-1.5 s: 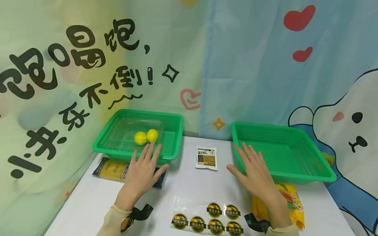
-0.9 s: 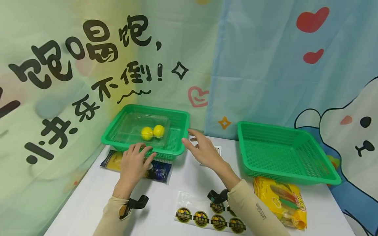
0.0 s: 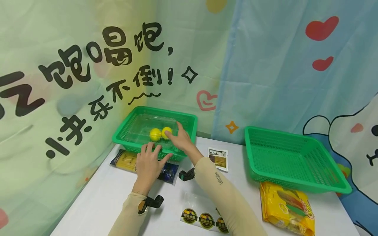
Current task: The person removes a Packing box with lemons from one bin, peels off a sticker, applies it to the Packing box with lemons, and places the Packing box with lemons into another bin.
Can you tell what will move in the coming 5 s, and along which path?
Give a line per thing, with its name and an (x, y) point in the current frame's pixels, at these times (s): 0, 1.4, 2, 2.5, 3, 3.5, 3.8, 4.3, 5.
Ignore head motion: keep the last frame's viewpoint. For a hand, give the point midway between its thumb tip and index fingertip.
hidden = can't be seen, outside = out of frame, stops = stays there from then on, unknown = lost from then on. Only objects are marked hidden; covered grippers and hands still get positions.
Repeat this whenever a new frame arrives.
clear plastic box with lemons: (151, 129) (152, 130) (153, 131) (152, 131) (153, 130) (154, 124) (155, 122) (158, 121) (168, 124)
left hand: (172, 150) (172, 151) (172, 151) (172, 151) (172, 151) (173, 151) (173, 151) (173, 152) (149, 126)
right hand: (177, 126) (178, 130) (179, 132) (180, 130) (181, 130) (183, 125) (185, 122) (189, 121) (201, 126)

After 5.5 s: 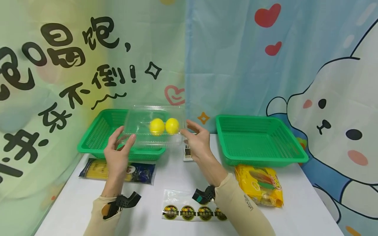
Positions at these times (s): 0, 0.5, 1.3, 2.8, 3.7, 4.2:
clear plastic box with lemons: (154, 125) (175, 136) (192, 153) (195, 165) stops
left hand: (135, 131) (156, 143) (174, 162) (178, 173) stops
right hand: (188, 125) (209, 136) (226, 155) (226, 167) stops

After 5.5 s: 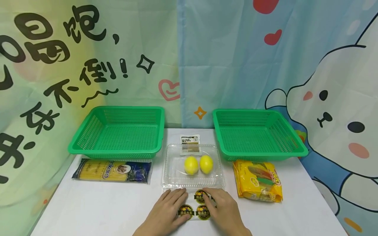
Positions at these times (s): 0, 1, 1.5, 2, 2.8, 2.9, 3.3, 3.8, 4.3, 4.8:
round black and gold sticker: (201, 196) (197, 211) (195, 203) (196, 200) (195, 203) (195, 203) (196, 199) (196, 191) (196, 161) (192, 162)
sticker sheet: (194, 205) (190, 220) (189, 212) stops
left hand: (194, 201) (192, 202) (191, 196) (191, 194) (191, 194) (191, 194) (193, 195) (196, 190) (196, 161) (192, 158)
right hand: (208, 190) (205, 194) (201, 195) (201, 193) (202, 197) (203, 197) (205, 196) (205, 186) (205, 157) (202, 157)

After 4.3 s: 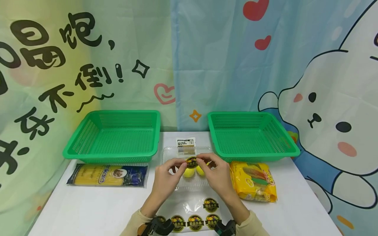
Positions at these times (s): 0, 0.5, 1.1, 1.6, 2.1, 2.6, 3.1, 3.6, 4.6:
left hand: (192, 162) (188, 160) (188, 162) (187, 162) (183, 161) (174, 169) (177, 171) stops
right hand: (201, 158) (198, 159) (197, 160) (196, 160) (200, 159) (232, 146) (242, 153) stops

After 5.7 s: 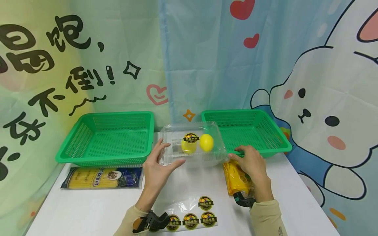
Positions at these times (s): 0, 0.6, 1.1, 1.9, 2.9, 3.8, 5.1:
clear plastic box with lemons: (193, 144) (205, 136) (219, 128) (236, 125) (240, 129) (237, 133) (239, 133)
round black and gold sticker: (191, 138) (201, 129) (215, 120) (233, 117) (237, 124) (236, 129) (237, 131)
left hand: (183, 151) (193, 141) (207, 132) (226, 127) (233, 133) (234, 137) (231, 132)

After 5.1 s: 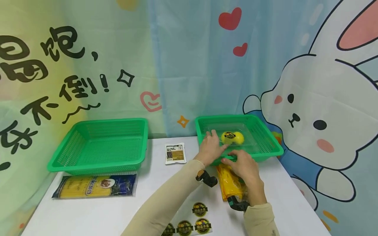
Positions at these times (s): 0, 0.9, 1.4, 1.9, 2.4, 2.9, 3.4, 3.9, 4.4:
clear plastic box with lemons: (232, 137) (228, 138) (228, 138) (228, 138) (228, 138) (230, 137) (198, 138) (170, 159) (173, 166)
round black and gold sticker: (230, 135) (227, 135) (227, 135) (227, 135) (227, 135) (232, 133) (198, 142) (179, 166) (182, 171)
left hand: (224, 137) (138, 153) (147, 157) unknown
right hand: (228, 156) (220, 147) (216, 150) (217, 150) (233, 143) (259, 134) (237, 139) (191, 166) (192, 169)

